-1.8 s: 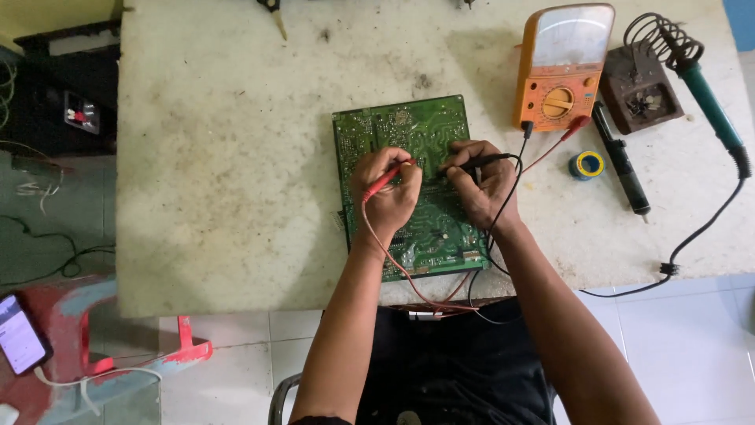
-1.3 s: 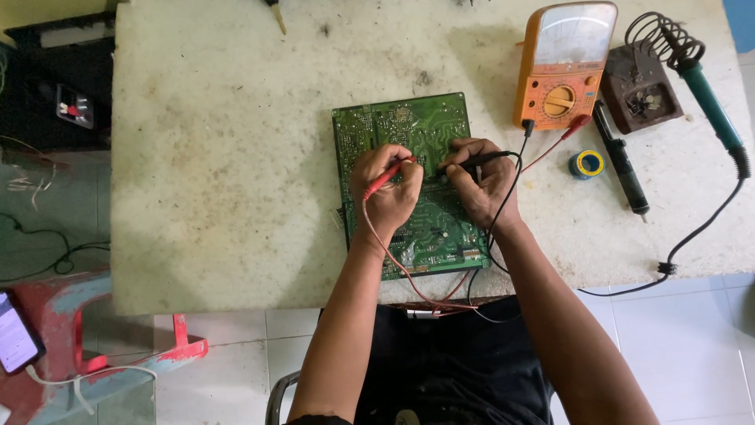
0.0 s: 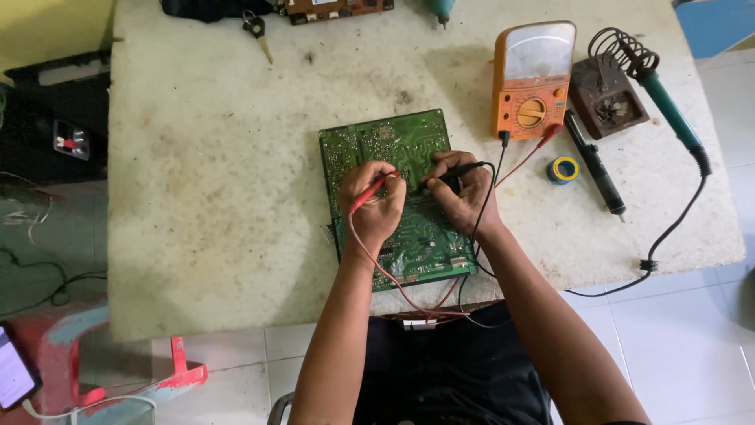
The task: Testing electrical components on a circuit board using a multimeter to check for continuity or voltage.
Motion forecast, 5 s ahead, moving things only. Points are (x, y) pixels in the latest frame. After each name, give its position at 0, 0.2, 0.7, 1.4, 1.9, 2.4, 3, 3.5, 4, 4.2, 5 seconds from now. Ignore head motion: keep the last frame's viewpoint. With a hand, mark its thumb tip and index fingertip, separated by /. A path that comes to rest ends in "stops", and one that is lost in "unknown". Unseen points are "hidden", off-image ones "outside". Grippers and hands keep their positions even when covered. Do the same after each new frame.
red multimeter probe: (369, 192) (369, 192) (369, 192) (370, 192) (370, 191) (362, 215) stops
left hand: (391, 177)/(395, 174) (390, 177)/(394, 174) (389, 178)/(394, 174) (391, 178)/(394, 175) (392, 179)/(395, 176) (384, 198)/(390, 192) (383, 204)/(389, 201) stops

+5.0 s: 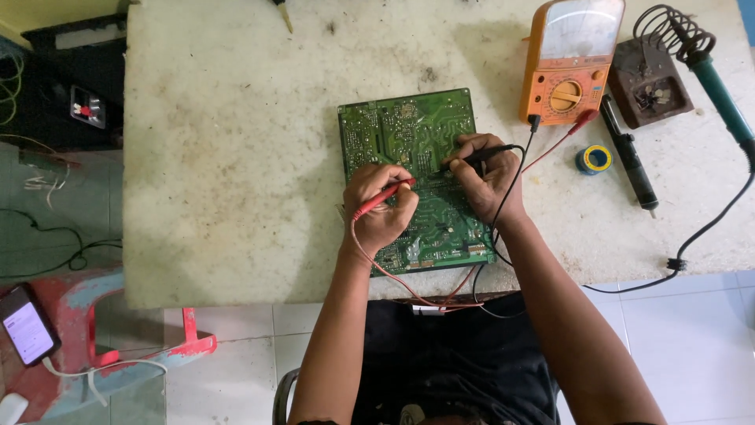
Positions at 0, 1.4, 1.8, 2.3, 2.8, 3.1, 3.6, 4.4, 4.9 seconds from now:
left hand: (404, 187)/(410, 183) (404, 187)/(409, 184) (403, 188)/(410, 184) (404, 193)/(408, 193) (403, 194)/(408, 194) (405, 194)/(408, 195) (403, 194)/(408, 194) (408, 204)/(410, 204) (408, 205)/(410, 206)

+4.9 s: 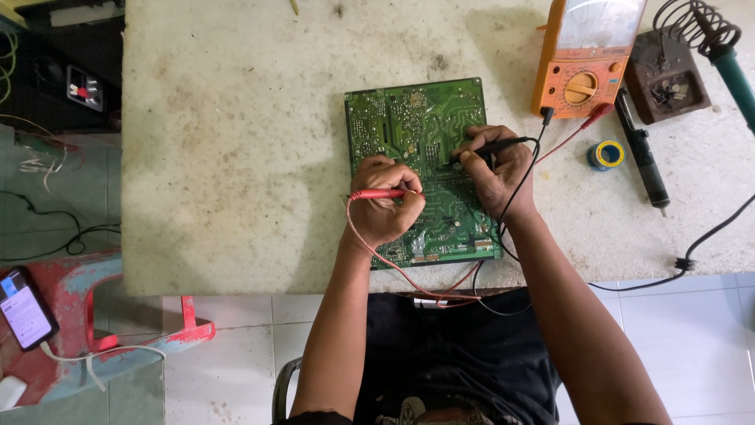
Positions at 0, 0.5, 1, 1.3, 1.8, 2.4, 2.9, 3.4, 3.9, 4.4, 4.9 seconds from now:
red multimeter probe: (382, 194) (382, 195) (388, 196) (388, 195) (389, 196) (390, 196) (390, 195) (392, 197) (376, 239) stops
left hand: (415, 198)/(417, 199) (415, 198)/(417, 198) (422, 199)/(424, 200) (423, 200)/(424, 201) (425, 200)/(427, 197) (425, 200)/(427, 199) (424, 198)/(426, 200) (425, 199)/(425, 201) (410, 229)/(413, 222) stops

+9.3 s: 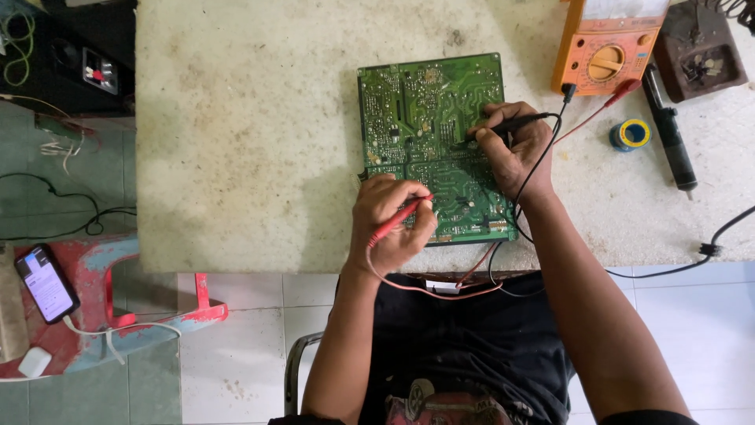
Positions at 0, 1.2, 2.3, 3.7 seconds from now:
red multimeter probe: (398, 218) (418, 236) (417, 237) (399, 243)
left hand: (425, 208)/(429, 203) (443, 212)/(445, 205) (444, 213)/(445, 203) (423, 217)/(427, 211)

